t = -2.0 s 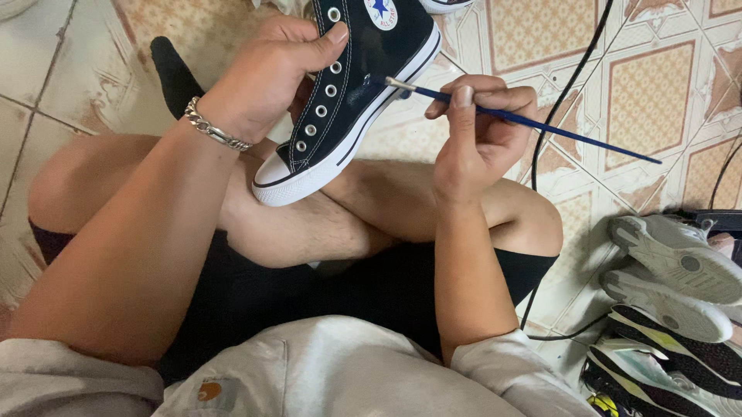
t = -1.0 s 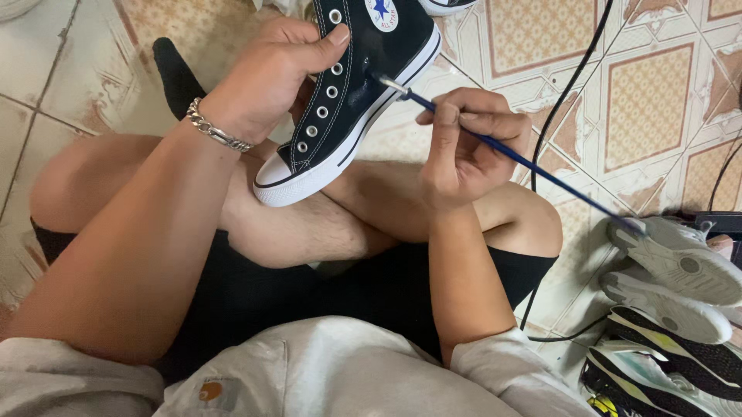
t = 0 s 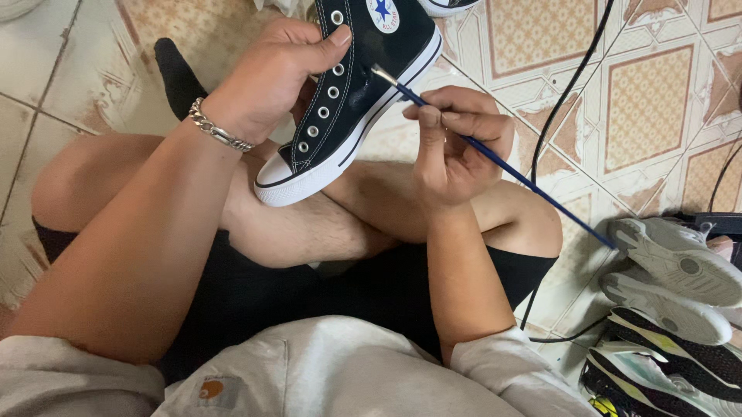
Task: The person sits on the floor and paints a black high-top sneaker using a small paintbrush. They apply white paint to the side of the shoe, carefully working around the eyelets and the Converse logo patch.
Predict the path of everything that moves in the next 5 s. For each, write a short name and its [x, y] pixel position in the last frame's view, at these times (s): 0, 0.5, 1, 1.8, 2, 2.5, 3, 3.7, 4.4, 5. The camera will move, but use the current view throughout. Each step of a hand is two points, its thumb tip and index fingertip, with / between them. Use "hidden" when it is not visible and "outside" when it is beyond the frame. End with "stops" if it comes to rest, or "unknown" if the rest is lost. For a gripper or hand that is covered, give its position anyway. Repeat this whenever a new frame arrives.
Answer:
blue paintbrush: [492, 156] [493, 160] [511, 160] [529, 147] [513, 148] [534, 145] [556, 112] [483, 84] [581, 123] [513, 138]
left hand: [353, 33]/[311, 75] [354, 30]/[302, 74] [351, 30]/[295, 71] [348, 30]/[307, 81] [351, 33]/[325, 82] [347, 31]/[311, 81] [348, 30]/[307, 81] [349, 29]/[319, 81] [355, 42]/[334, 80] [352, 47]/[304, 75]
right hand: [430, 110]/[450, 124] [432, 114]/[453, 125] [443, 121]/[466, 135] [469, 109]/[486, 123] [446, 115]/[465, 129] [476, 100]/[491, 124] [518, 77]/[526, 89] [441, 88]/[443, 87] [557, 90]/[563, 108] [467, 94]/[483, 111]

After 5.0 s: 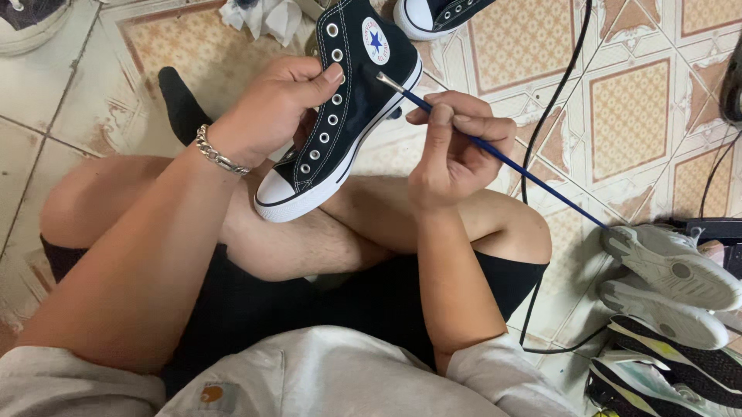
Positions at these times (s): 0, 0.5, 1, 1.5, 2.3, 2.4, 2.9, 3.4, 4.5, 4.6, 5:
blue paintbrush: [490, 149] [484, 149] [476, 149] [474, 150] [479, 148] [480, 149] [484, 146] [496, 156] [527, 127] [501, 117] [467, 103]
left hand: [341, 71]/[297, 98] [343, 71]/[310, 102] [343, 71]/[309, 102] [344, 71]/[308, 104] [342, 72]/[306, 102] [341, 70]/[307, 102] [341, 72]/[310, 103] [342, 72]/[311, 103] [337, 62]/[310, 99] [334, 63]/[323, 97] [336, 63]/[311, 98]
right hand: [446, 111]/[462, 126] [437, 110]/[456, 124] [428, 107]/[448, 127] [429, 107]/[449, 128] [434, 106]/[453, 126] [433, 107]/[452, 124] [443, 107]/[459, 123] [442, 113]/[461, 131] [497, 93]/[500, 102] [455, 99]/[464, 102] [426, 102]/[431, 103]

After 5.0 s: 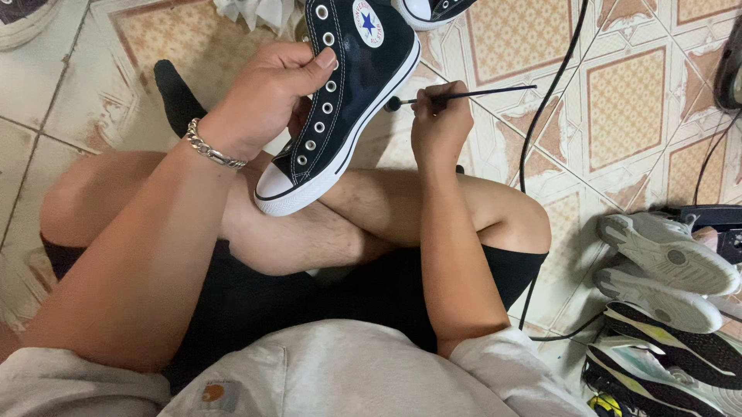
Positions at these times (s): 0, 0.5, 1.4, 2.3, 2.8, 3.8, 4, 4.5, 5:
blue paintbrush: [466, 95] [496, 100] [504, 130] [508, 135] [501, 141] [515, 149] [512, 144] [504, 147] [500, 146]
left hand: [336, 56]/[311, 91] [336, 59]/[320, 93] stops
right hand: [425, 94]/[430, 95] [452, 91]/[460, 90] [457, 93]/[473, 108] [456, 96]/[472, 111] [451, 101]/[468, 116] [449, 106]/[462, 124] stops

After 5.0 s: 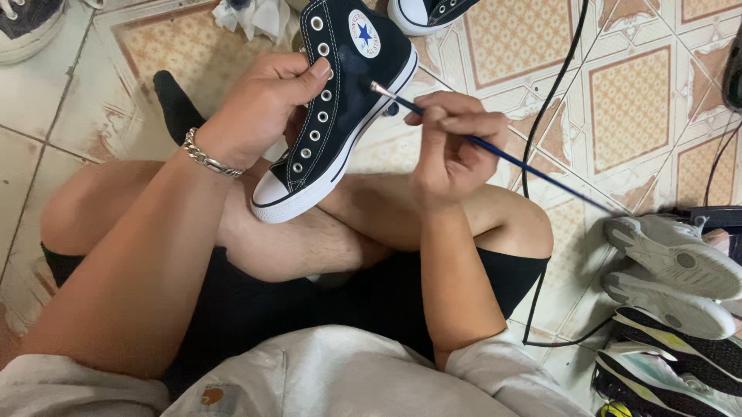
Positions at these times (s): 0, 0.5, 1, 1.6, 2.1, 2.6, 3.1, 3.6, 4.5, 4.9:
blue paintbrush: [493, 149] [486, 105] [460, 94] [509, 141] [492, 145] [504, 149] [501, 140] [500, 146] [495, 162] [489, 170]
right hand: [437, 111]/[451, 126] [441, 101]/[448, 101] [419, 100]/[424, 100] [477, 109]/[490, 126] [448, 106]/[467, 126] [449, 109]/[468, 129] [450, 107]/[465, 123] [464, 111]/[477, 128] [450, 116]/[459, 134] [440, 122]/[448, 140]

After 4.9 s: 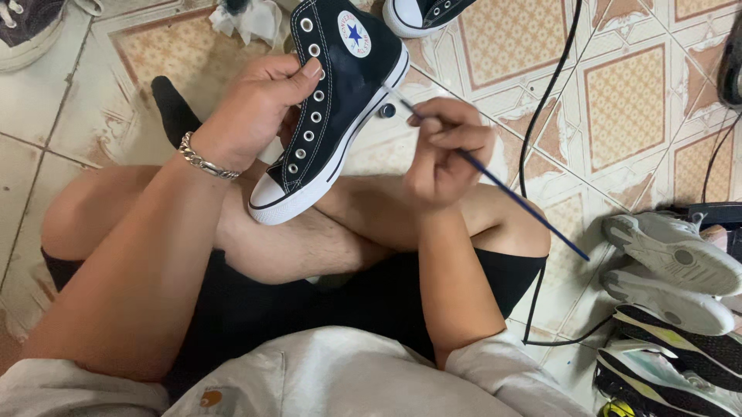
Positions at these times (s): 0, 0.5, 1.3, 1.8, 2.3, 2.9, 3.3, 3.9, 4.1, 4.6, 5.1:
black high-top sneaker: [339, 114] [338, 114] [339, 114] [343, 115] [344, 102] [379, 180] [468, 265] [475, 267] [491, 256] [465, 236] [441, 239]
blue paintbrush: [483, 170] [468, 179] [485, 159] [488, 156] [518, 137] [419, 241] [567, 334] [544, 329] [552, 320] [543, 320] [542, 230]
left hand: [319, 63]/[306, 100] [320, 65]/[312, 100] [323, 67]/[315, 104] [326, 70]/[311, 106] [318, 65]/[307, 97] [293, 179]/[299, 188] [412, 321]/[319, 344] [410, 377]/[356, 400] [450, 392]/[429, 396] [495, 389]/[449, 240] [440, 271]/[473, 216]
right hand: [434, 124]/[443, 141] [406, 142]/[422, 156] [435, 115]/[443, 133] [435, 112]/[443, 134] [513, 92]/[520, 57] [401, 202]/[438, 173] [438, 256]/[443, 270] [408, 258]/[409, 268] [409, 265]/[410, 276] [412, 275]/[413, 285] [517, 229]/[525, 209]

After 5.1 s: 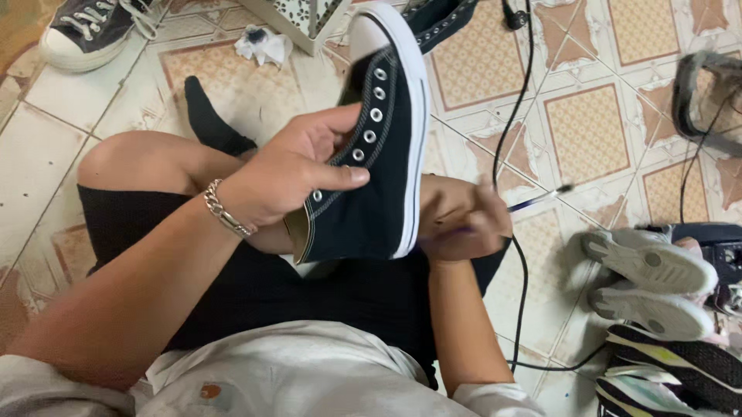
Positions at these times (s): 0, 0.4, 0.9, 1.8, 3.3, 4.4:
black high-top sneaker: [377, 151] [326, 99] [331, 109] [331, 109] [335, 118] [335, 119]
blue paintbrush: [499, 212] [502, 147] [441, 109] [435, 111] [431, 109] [427, 111]
left hand: [377, 178]/[401, 134] [330, 133]/[339, 75] [326, 134]/[350, 93] stops
right hand: [478, 213]/[482, 193] [518, 120]/[480, 106] [405, 108]/[413, 110] [400, 112]/[404, 113] [395, 93]/[413, 101] [392, 93]/[410, 103]

